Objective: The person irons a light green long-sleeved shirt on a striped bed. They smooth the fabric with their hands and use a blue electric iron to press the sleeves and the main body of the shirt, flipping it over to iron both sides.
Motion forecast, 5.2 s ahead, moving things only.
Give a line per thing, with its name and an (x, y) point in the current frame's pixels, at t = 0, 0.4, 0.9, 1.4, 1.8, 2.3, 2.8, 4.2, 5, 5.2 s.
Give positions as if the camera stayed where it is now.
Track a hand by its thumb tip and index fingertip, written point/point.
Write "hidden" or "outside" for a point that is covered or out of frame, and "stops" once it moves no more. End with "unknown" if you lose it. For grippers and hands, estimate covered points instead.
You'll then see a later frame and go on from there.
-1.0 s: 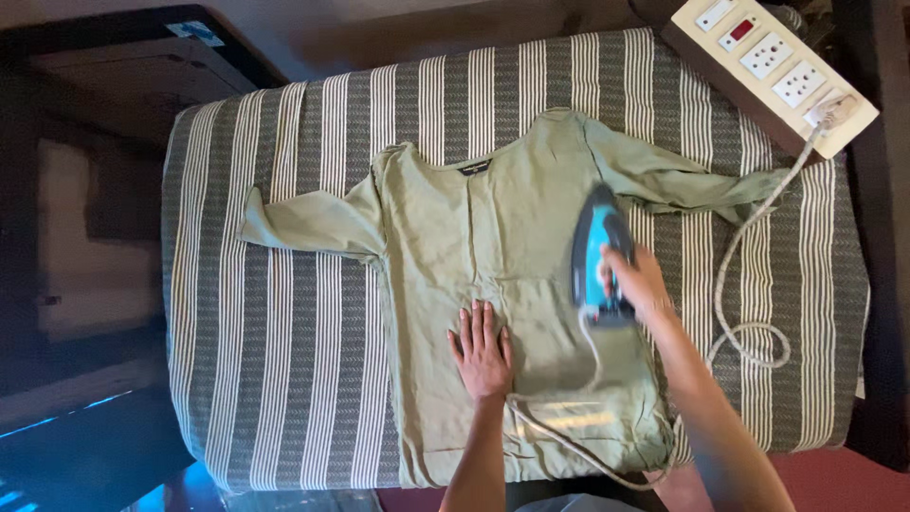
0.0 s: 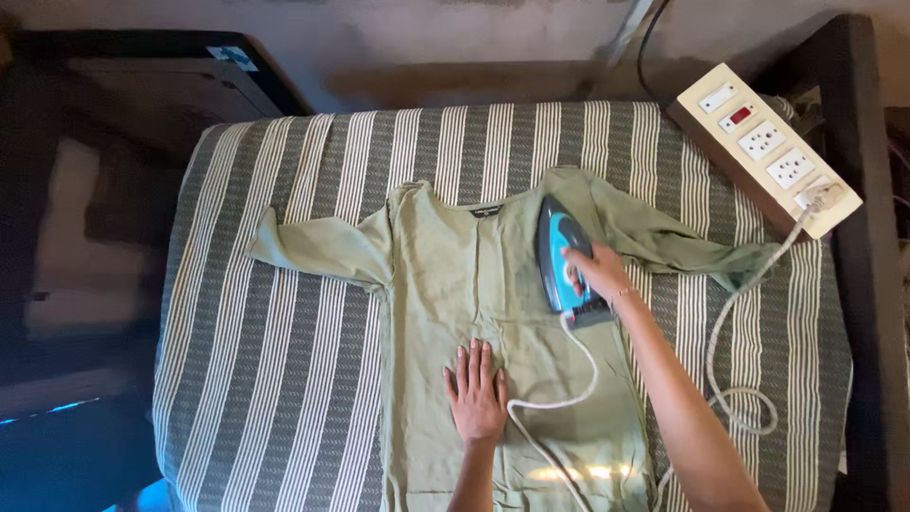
blue electric iron: (567, 257) (550, 252) (537, 245) (545, 238) (559, 229) (573, 226) (560, 371) (594, 368) (578, 453) (540, 398)
left hand: (499, 374)/(483, 343) (499, 372)/(482, 342) (498, 371)/(481, 341) (499, 371)/(483, 342) (500, 370)/(484, 340) (499, 370)/(483, 340) (496, 371)/(481, 341) (490, 383)/(476, 354) (418, 376)/(402, 349) (396, 374)/(379, 349)
right hand: (564, 253)/(571, 271) (545, 244)/(550, 256) (530, 238)/(538, 255) (538, 225)/(544, 243) (556, 217)/(560, 237) (567, 209)/(571, 220) (553, 377)/(560, 386) (589, 363)/(594, 382) (574, 457)/(578, 464) (554, 390)/(548, 404)

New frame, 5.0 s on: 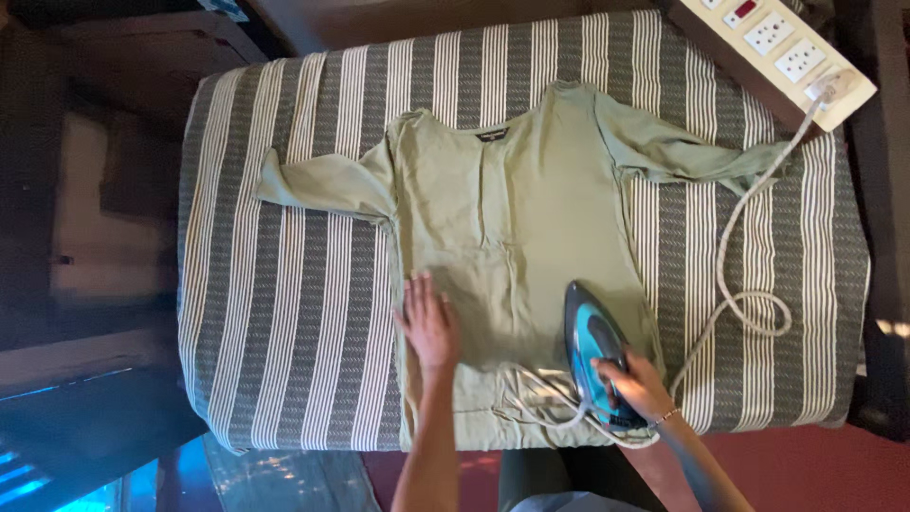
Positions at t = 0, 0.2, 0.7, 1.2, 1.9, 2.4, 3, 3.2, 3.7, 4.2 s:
blue electric iron: (600, 356) (561, 306) (528, 231) (529, 179) (471, 294) (422, 194) (429, 203) (446, 248) (456, 283) (451, 324)
left hand: (443, 297)/(425, 273) (422, 297)/(404, 275) (417, 290)/(402, 269) (418, 290)/(401, 268) (413, 294)/(398, 270) (409, 299)/(393, 271) (412, 299)/(395, 272) (409, 301)/(392, 272) (401, 301)/(385, 278) (450, 322)/(447, 326)
right hand: (597, 359)/(601, 366) (575, 297)/(569, 312) (528, 213)/(533, 238) (531, 153)/(535, 186) (467, 286)/(471, 298) (411, 172)/(421, 194) (421, 182)/(430, 205) (438, 232)/(442, 245) (449, 278)/(451, 289) (488, 302)/(486, 291)

